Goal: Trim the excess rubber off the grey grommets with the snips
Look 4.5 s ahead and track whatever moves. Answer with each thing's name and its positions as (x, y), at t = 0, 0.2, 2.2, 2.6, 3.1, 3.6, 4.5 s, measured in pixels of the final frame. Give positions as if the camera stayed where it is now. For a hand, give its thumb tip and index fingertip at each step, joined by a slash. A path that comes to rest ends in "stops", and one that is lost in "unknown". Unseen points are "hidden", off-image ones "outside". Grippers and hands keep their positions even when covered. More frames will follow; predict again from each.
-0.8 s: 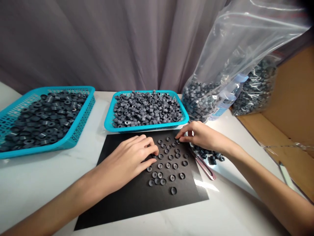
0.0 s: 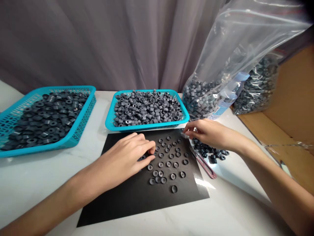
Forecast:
left hand: (155, 156)/(151, 157) (153, 157)/(152, 157) (130, 145)/(128, 145) (148, 144)/(151, 141) (134, 147)/(141, 141) (124, 147)/(131, 146) (133, 197)/(134, 207)
right hand: (188, 134)/(186, 138) (187, 133)/(184, 134) (148, 142)/(148, 142) (170, 136)/(167, 136) (161, 139)/(158, 140) (156, 140)/(159, 144) (145, 157)/(146, 161)

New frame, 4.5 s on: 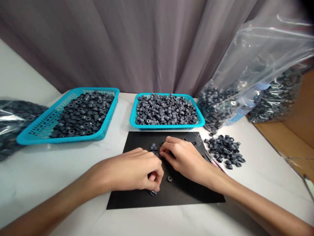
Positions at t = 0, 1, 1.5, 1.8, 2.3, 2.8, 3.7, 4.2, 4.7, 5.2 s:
left hand: (155, 186)/(156, 195) (158, 168)/(157, 169) (154, 168)/(157, 170) (153, 176)/(158, 173) (151, 179)/(157, 169) (145, 173)/(144, 171) (144, 176)/(142, 181) (142, 187)/(148, 178) (148, 175)/(149, 174) (144, 165)/(145, 164)
right hand: (163, 152)/(163, 156) (162, 154)/(165, 158) (174, 155)/(174, 153) (174, 194)/(171, 190) (172, 171)/(168, 165) (159, 168)/(158, 169) (154, 177)/(155, 174) (151, 183)/(152, 182) (153, 172)/(152, 174) (165, 172)/(163, 172)

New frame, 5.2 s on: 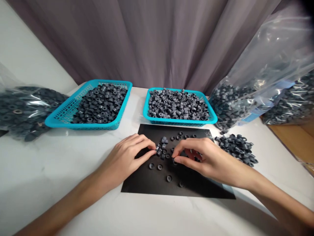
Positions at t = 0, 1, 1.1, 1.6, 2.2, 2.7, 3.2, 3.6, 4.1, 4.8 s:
left hand: (155, 153)/(155, 152) (153, 155)/(153, 154) (151, 156)/(153, 155) (155, 146)/(157, 150) (157, 149)/(156, 147) (149, 139)/(151, 139) (155, 145)/(155, 143) (162, 148)/(162, 147) (155, 144)/(157, 143) (144, 147)/(146, 148)
right hand: (177, 160)/(174, 161) (169, 139)/(168, 140) (167, 140)/(168, 141) (168, 141)/(167, 142) (167, 136)/(166, 136) (169, 133)/(168, 134) (168, 133)/(167, 136) (170, 131)/(168, 133) (166, 139)/(164, 137) (168, 139)/(165, 140)

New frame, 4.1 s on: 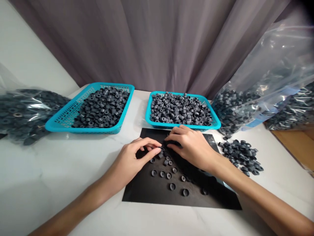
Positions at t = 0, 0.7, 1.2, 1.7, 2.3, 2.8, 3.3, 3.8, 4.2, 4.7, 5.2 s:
left hand: (159, 149)/(161, 148) (148, 152)/(149, 154) (151, 150)/(149, 152) (160, 152)/(158, 155) (156, 148)/(155, 148) (158, 152)/(162, 149) (160, 161)/(161, 162) (162, 161)/(160, 165) (161, 159)/(160, 163) (161, 159)/(157, 141) (170, 187)/(164, 136)
right hand: (169, 144)/(167, 142) (172, 144)/(168, 145) (168, 148)/(168, 148) (169, 150)/(171, 152) (168, 160)/(168, 156) (166, 165)/(166, 162) (165, 162)/(168, 162) (196, 148)/(198, 150) (197, 153)/(199, 156) (189, 159)/(193, 160) (203, 174)/(202, 142)

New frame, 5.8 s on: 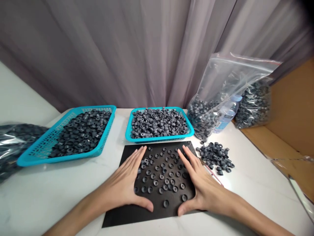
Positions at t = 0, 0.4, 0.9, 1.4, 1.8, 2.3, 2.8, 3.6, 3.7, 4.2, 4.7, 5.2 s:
handful of grey grommets: (163, 174) (170, 174) (163, 174) (156, 171) (147, 173) (170, 150) (170, 147) (163, 148) (162, 147) (163, 151) (157, 155) (155, 155)
left hand: (148, 210)/(145, 148) (168, 215)/(169, 148) (153, 148)/(167, 144) (147, 224)/(151, 156) (143, 225)/(140, 167) (135, 220)/(134, 221) (149, 169)/(152, 161) (161, 153)/(158, 143) (162, 150)/(160, 140) (155, 134)/(165, 137) (149, 136)/(158, 137) (151, 137)/(158, 137)
right hand: (180, 216)/(180, 152) (171, 203)/(177, 148) (167, 227)/(170, 154) (150, 192)/(156, 149) (140, 183)/(142, 167) (169, 153)/(168, 151) (168, 151)/(170, 140) (161, 151)/(166, 137) (161, 150)/(164, 137) (154, 157)/(161, 141) (150, 161)/(152, 147) (152, 160)/(153, 153)

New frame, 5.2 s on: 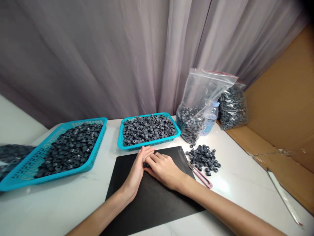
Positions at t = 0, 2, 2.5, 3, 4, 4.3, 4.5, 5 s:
small turquoise basket of grommets: (149, 130) (149, 130) (149, 130) (149, 130) (146, 134) (147, 145) stops
clear zip bag partly filled with grommets: (197, 106) (189, 113) (190, 109) (193, 108) (195, 104) stops
handful of grey grommets: (148, 165) (196, 88) hidden hidden hidden hidden hidden hidden
left hand: (143, 147)/(151, 146) (172, 154)/(170, 159) (207, 60)/(203, 59) unknown
right hand: (146, 170)/(146, 163) (184, 83)/(185, 84) (192, 82)/(194, 80) (192, 84)/(202, 82) (162, 148)/(161, 148) (157, 167)/(161, 161) (160, 152)/(163, 147) (165, 150)/(164, 134)

